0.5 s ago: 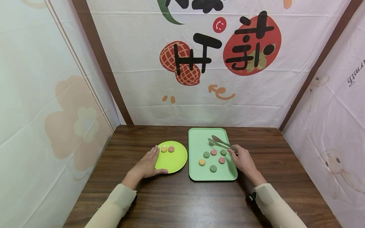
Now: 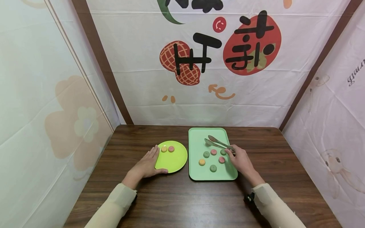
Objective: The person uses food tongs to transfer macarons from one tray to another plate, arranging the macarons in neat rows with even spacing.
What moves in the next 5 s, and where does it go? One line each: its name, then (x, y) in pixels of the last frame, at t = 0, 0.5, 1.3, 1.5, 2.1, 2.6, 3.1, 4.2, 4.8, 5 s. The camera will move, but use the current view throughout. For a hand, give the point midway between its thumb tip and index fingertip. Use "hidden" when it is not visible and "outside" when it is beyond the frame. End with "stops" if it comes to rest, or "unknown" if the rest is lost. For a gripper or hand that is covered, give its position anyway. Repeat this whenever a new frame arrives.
metal food tongs: (220, 144) (215, 145) (211, 145) (209, 146) (204, 146) (200, 147) (195, 148) (191, 149) stops
pink macaron: (208, 142) (204, 143) (199, 144) (197, 144) (192, 145) (188, 146) (183, 147) (180, 148) stops
right hand: (218, 149) (215, 150) (209, 152) (208, 152) (203, 152) (199, 153) (194, 153) (190, 152) stops

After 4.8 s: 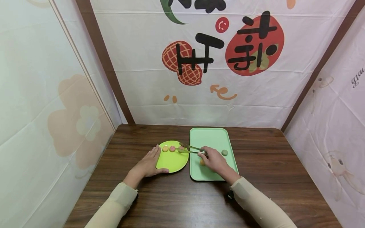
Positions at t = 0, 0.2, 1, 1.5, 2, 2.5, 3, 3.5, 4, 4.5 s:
metal food tongs: (192, 149) (192, 150) (193, 150) (196, 150) (203, 151) (209, 152) (213, 156) (215, 159) (216, 162) (216, 163)
right hand: (191, 153) (191, 153) (191, 154) (196, 154) (202, 155) (208, 158) (213, 160) (215, 163) (217, 168) (217, 169)

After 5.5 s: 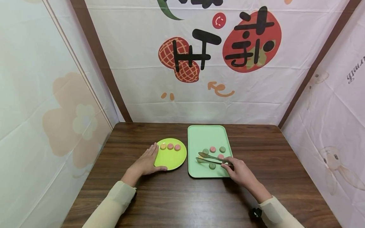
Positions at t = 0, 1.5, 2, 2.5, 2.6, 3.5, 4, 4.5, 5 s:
metal food tongs: (213, 160) (202, 155) (196, 154) (190, 153) (189, 153) (181, 151) (177, 151) (175, 152) (174, 152)
yellow macaron: (200, 158) (189, 154) (184, 153) (178, 152) (177, 152) (168, 152) (165, 151) (162, 152) (161, 153)
right hand: (213, 165) (203, 160) (197, 159) (191, 157) (190, 157) (182, 155) (178, 153) (176, 155) (174, 155)

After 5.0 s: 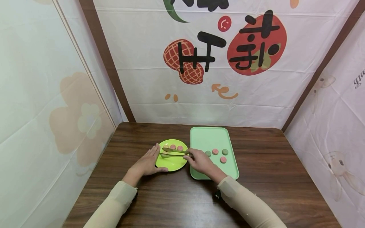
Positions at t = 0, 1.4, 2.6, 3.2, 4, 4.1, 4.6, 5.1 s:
metal food tongs: (177, 153) (181, 150) (208, 146) (217, 149) (221, 153) stops
right hand: (177, 156) (182, 153) (209, 151) (217, 153) (220, 158) stops

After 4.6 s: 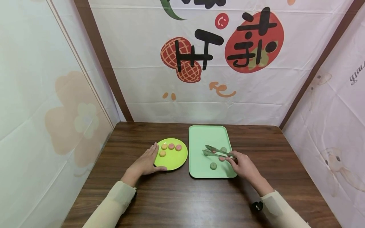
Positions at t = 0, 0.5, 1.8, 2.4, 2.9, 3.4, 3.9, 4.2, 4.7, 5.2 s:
metal food tongs: (219, 153) (219, 153) (216, 150) (211, 150) (206, 149) (203, 149) (199, 149) (197, 149) (192, 149) (189, 150)
green macaron: (206, 153) (207, 152) (203, 150) (198, 149) (193, 148) (190, 147) (187, 148) (184, 149) (180, 149) (176, 150)
right hand: (219, 157) (219, 157) (216, 154) (211, 154) (206, 153) (203, 153) (199, 153) (197, 154) (193, 153) (189, 154)

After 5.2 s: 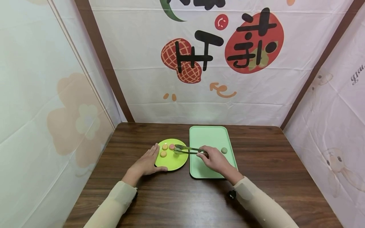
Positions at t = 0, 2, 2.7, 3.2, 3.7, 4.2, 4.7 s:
right hand: (190, 154) (182, 156) (182, 155) (183, 155) (186, 155) (190, 155) (196, 154)

